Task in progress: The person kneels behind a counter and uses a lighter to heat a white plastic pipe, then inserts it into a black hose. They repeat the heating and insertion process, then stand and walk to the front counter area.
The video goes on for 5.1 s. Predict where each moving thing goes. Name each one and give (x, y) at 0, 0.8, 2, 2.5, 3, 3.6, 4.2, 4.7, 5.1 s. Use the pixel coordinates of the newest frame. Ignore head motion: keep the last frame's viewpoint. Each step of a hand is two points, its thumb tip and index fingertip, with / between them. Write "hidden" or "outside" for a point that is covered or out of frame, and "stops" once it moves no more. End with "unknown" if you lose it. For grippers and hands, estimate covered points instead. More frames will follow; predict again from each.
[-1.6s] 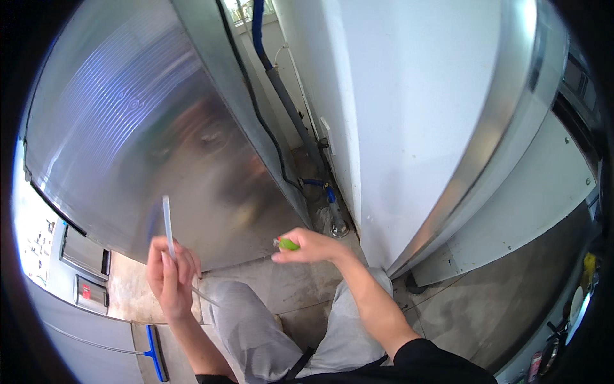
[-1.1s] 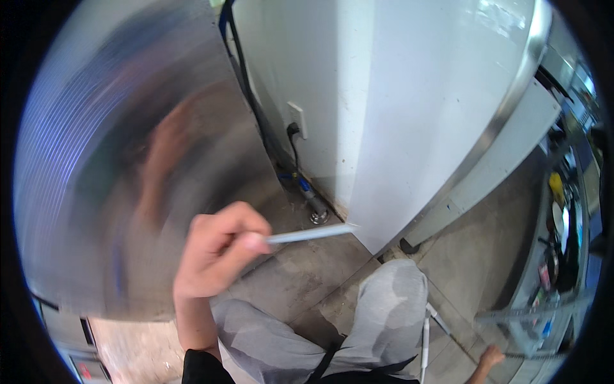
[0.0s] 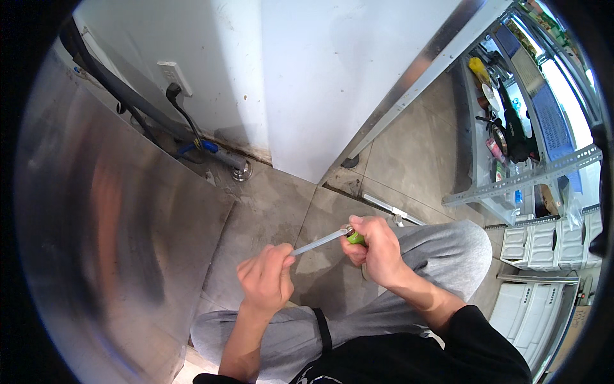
right hand: (354, 217)/(363, 250) (349, 222)/(356, 253) (354, 223)/(355, 246) (354, 218)/(358, 251) (353, 223)/(357, 251) (355, 222)/(358, 251) (352, 231)/(349, 245) (349, 238)/(348, 241) (355, 230)/(350, 247)

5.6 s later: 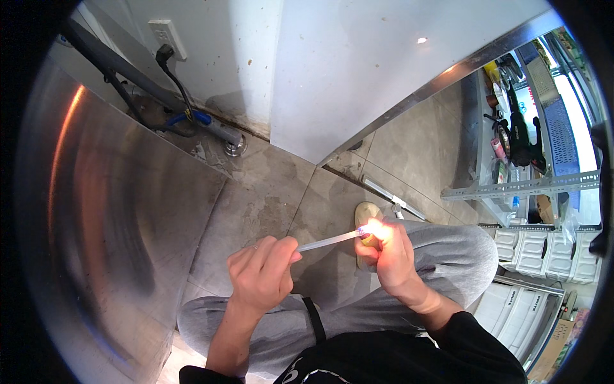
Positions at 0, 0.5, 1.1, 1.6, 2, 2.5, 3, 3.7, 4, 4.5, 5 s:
translucent white plastic tube: (297, 250) (297, 250) (296, 246) (287, 244) (281, 244) (283, 244) (300, 226) (292, 143) (352, 1) outside hidden
green lighter: (368, 239) (367, 241) (369, 240) (371, 238) (367, 237) (367, 240) (500, 195) hidden hidden hidden hidden
left hand: (295, 245)/(290, 247) (299, 247)/(291, 246) (303, 245)/(290, 240) (301, 243)/(293, 237) (299, 241)/(292, 235) (300, 243)/(294, 236) (296, 228)/(297, 225) (298, 140)/(285, 147) outside/(340, 15) outside unknown
right hand: (366, 226)/(360, 248) (356, 245)/(356, 233) (368, 226)/(358, 243) (369, 222)/(362, 245) (364, 224)/(359, 247) (359, 237)/(356, 242) (491, 202)/(482, 202) (406, 160)/(414, 155) (437, 105)/(438, 34) outside unknown

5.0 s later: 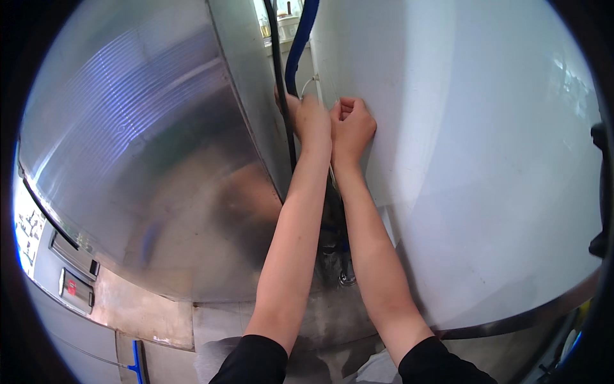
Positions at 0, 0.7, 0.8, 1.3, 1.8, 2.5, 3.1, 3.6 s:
translucent white plastic tube: (326, 120) hidden hidden hidden hidden hidden (343, 173) (350, 334)
left hand: (306, 97)/(278, 84) (297, 95)/(277, 81) (295, 95)/(276, 82) (290, 99)/(275, 84) (296, 99)/(279, 79) (295, 96)/(283, 81) (288, 95)/(273, 78) (303, 94)/(290, 69)
right hand: (339, 105)/(343, 103) (336, 99)/(342, 99) (337, 98)/(342, 98) (334, 100)/(337, 101) (324, 97)/(323, 99) (334, 85)/(326, 91) (338, 177)/(339, 188) (346, 331)/(351, 333)

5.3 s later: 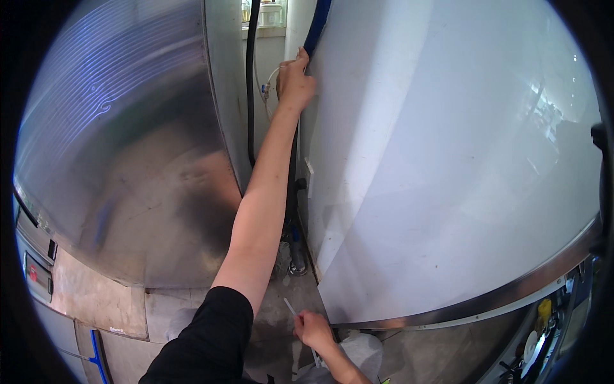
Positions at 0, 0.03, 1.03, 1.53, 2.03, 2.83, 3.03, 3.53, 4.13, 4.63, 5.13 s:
blue hose with dark foam sleeve: (296, 125) (297, 125) (295, 129) (295, 128) (295, 132) (295, 129) (295, 129) (296, 129) (295, 130) (298, 132) (314, 39)
left hand: (303, 76)/(303, 48) (304, 76)/(303, 48) (304, 78)/(302, 48) (306, 78)/(302, 47) (302, 77)/(298, 46) (299, 76)/(297, 47) (302, 75)/(299, 46) (307, 78)/(300, 46) (305, 73)/(302, 44) (304, 74)/(304, 44) (312, 76)/(306, 28)

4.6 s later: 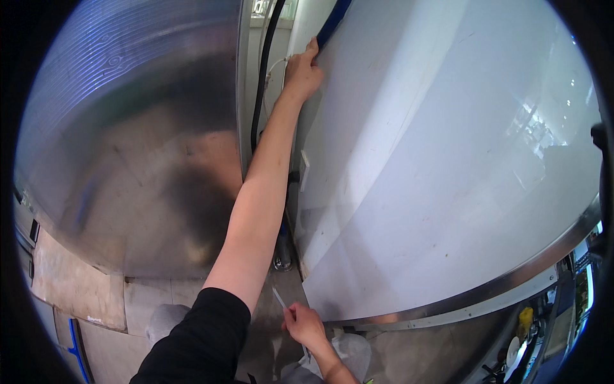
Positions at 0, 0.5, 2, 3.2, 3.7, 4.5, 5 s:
blue hose with dark foam sleeve: (298, 123) (328, 32) (296, 118) (297, 128) (297, 125) (296, 113) (295, 114)
left hand: (312, 66)/(316, 37) (321, 68)/(321, 21) (327, 68)/(325, 12) (321, 68)/(323, 16) (319, 69)/(321, 23) (320, 65)/(311, 26) (314, 59)/(312, 37)

